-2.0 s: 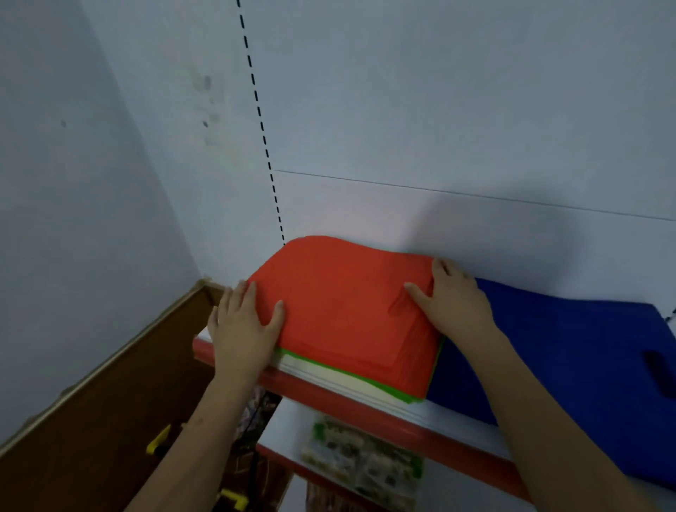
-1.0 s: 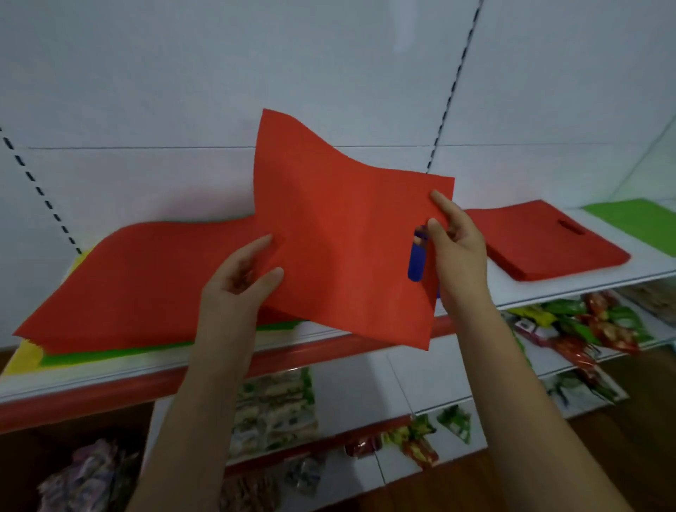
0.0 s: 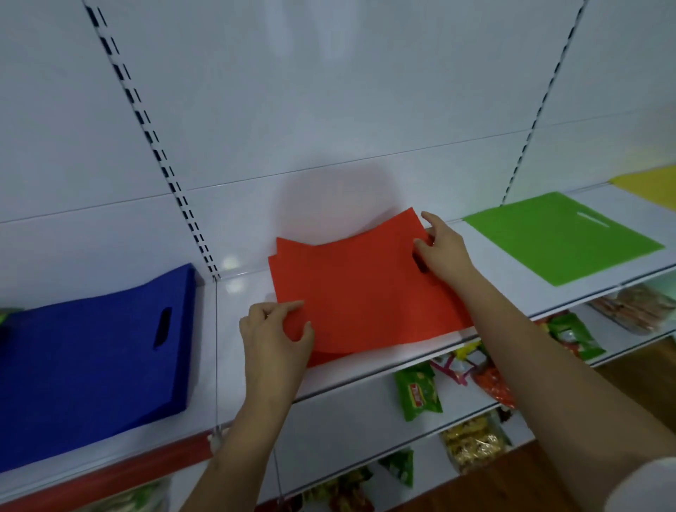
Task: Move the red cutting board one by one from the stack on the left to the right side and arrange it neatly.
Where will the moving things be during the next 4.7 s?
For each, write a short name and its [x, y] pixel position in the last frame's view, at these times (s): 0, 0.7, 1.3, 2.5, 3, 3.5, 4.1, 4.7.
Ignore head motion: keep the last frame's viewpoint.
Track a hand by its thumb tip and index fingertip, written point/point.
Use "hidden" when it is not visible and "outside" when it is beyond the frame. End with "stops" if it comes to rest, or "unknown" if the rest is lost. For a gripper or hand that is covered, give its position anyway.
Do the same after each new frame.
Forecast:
red flat bag with handle slot: outside outside outside outside outside [153, 325] [366, 286] [366, 287]
left hand: [308, 322]/[302, 298] [311, 303]/[284, 279] [38, 379]/[43, 344] outside outside outside [326, 340]/[318, 306] [329, 328]/[288, 304]
right hand: [417, 240]/[421, 214] [375, 214]/[381, 204] [105, 253]/[127, 229] outside outside [246, 254]/[253, 242] [425, 236]/[405, 218] [403, 233]/[406, 236]

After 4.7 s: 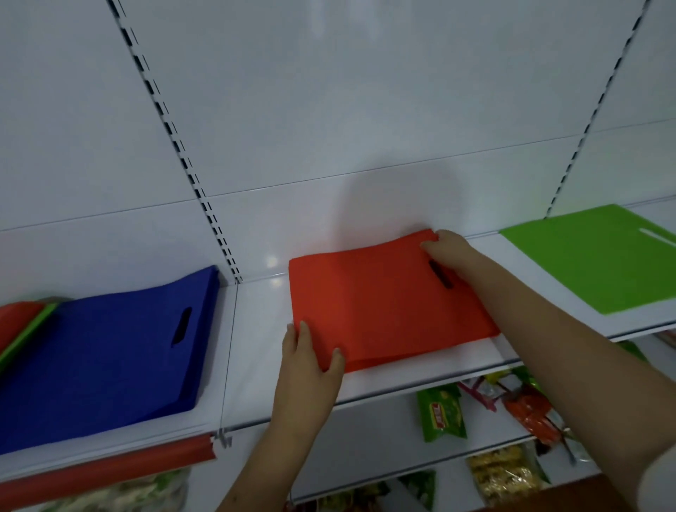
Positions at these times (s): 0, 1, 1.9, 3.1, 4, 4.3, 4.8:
red flat bag with handle slot: [380, 301] [85, 358] [85, 358] [85, 358] hidden hidden hidden
red flat bag with handle slot: [15, 320] [15, 320] [34, 366] [327, 293] [382, 294] [371, 270] [371, 270]
left hand: [337, 342]/[298, 314] outside outside [195, 343]/[179, 307] [352, 358]/[313, 317] [318, 343]/[285, 301] [46, 374]/[30, 326]
right hand: [427, 245]/[431, 249] outside/[26, 248] outside [376, 257]/[366, 239] [422, 238]/[427, 240] [368, 222]/[379, 208] [75, 247]/[99, 220]

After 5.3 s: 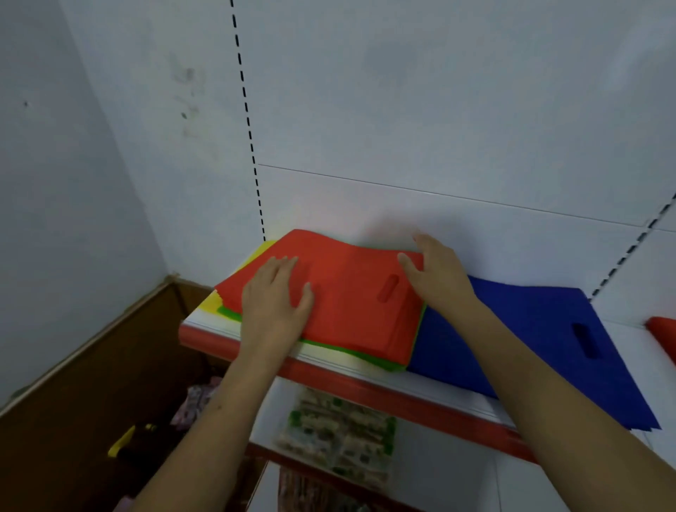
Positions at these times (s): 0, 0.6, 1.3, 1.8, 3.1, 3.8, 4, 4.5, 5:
red flat bag with handle slot: [330, 293] [333, 290] [354, 261] [541, 285] outside [656, 328] stops
red flat bag with handle slot: hidden hidden [267, 272] [267, 272] [267, 272] [267, 272] [267, 272] [340, 298] [350, 293]
left hand: [308, 280]/[295, 258] [272, 293]/[264, 280] [283, 260]/[283, 231] [485, 285]/[489, 245] outside [601, 335]/[566, 287] [465, 300]/[446, 263] [275, 289]/[250, 277] [275, 288]/[275, 281]
right hand: [401, 256]/[417, 234] [392, 276]/[398, 266] [439, 251]/[430, 251] outside outside [574, 217]/[559, 205] [454, 216]/[451, 204] [379, 270]/[403, 256] [379, 273]/[382, 267]

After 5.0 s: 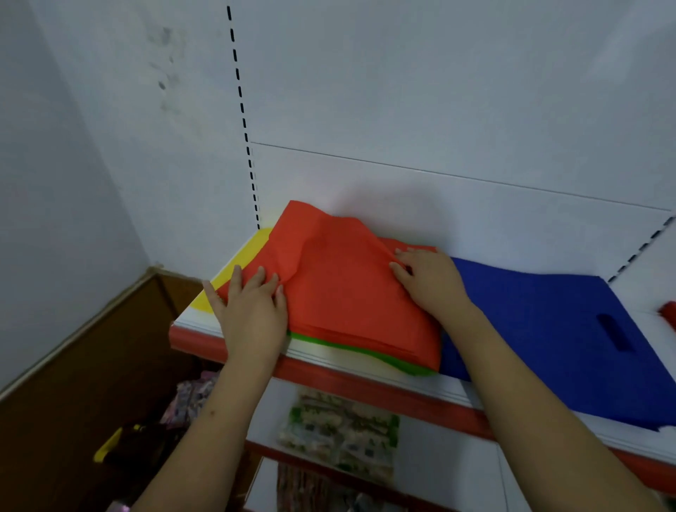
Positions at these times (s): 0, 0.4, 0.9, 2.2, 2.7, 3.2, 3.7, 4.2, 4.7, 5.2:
red flat bag with handle slot: [349, 283] [401, 254] [635, 292] outside outside outside outside outside outside hidden
red flat bag with handle slot: hidden [285, 267] [285, 267] [285, 267] [285, 267] [285, 267] [336, 280] [361, 257] [522, 273] outside
left hand: [278, 283]/[276, 275] [353, 250]/[344, 220] [663, 313]/[647, 264] outside outside [393, 279]/[369, 252] [272, 289]/[248, 271] [304, 267]/[300, 248] [535, 283]/[532, 255] outside
right hand: [391, 263]/[392, 257] [485, 232]/[474, 230] outside outside outside [432, 231]/[446, 209] [386, 254]/[404, 243] [436, 228]/[433, 248] outside/[650, 262] outside

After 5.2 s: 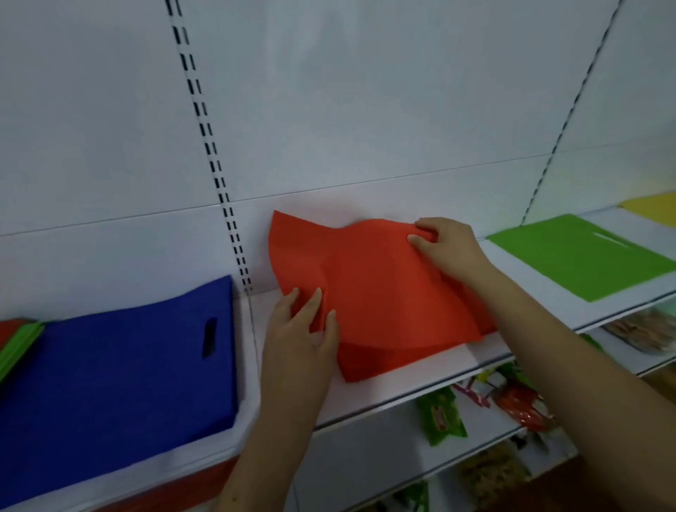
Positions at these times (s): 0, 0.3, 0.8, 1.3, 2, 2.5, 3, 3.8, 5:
red flat bag with handle slot: [370, 287] [397, 305] [389, 303] [408, 287] [408, 287] [408, 287] [408, 287] hidden hidden
red flat bag with handle slot: [11, 330] [11, 330] [11, 330] [11, 330] [11, 330] outside outside [370, 296] [412, 300]
left hand: [332, 310]/[318, 284] [384, 333]/[368, 311] [373, 331]/[335, 304] [298, 313]/[262, 274] outside outside outside [313, 326]/[307, 299] [391, 344]/[331, 299]
right hand: [410, 237]/[414, 227] [448, 249]/[433, 243] [438, 249]/[435, 242] [312, 218]/[316, 201] outside outside outside [419, 229]/[411, 228] [445, 229]/[448, 220]

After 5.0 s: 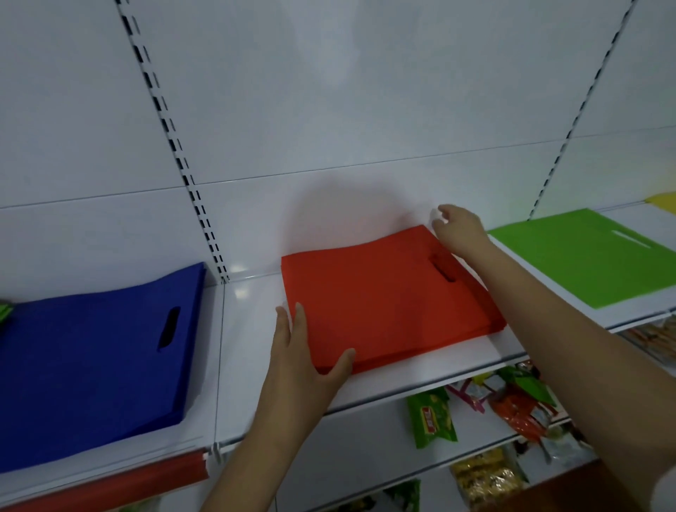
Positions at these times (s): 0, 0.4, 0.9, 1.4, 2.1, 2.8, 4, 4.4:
red flat bag with handle slot: outside outside outside [28, 370] outside [187, 266] [380, 300] [299, 306]
left hand: [353, 346]/[293, 293] [227, 313]/[181, 261] outside outside outside outside/[17, 283] [346, 366]/[316, 315] [187, 365]/[170, 307]
right hand: [435, 221]/[440, 211] [236, 173]/[239, 159] outside outside outside [223, 219]/[233, 231] [419, 234]/[435, 244] [221, 225]/[229, 206]

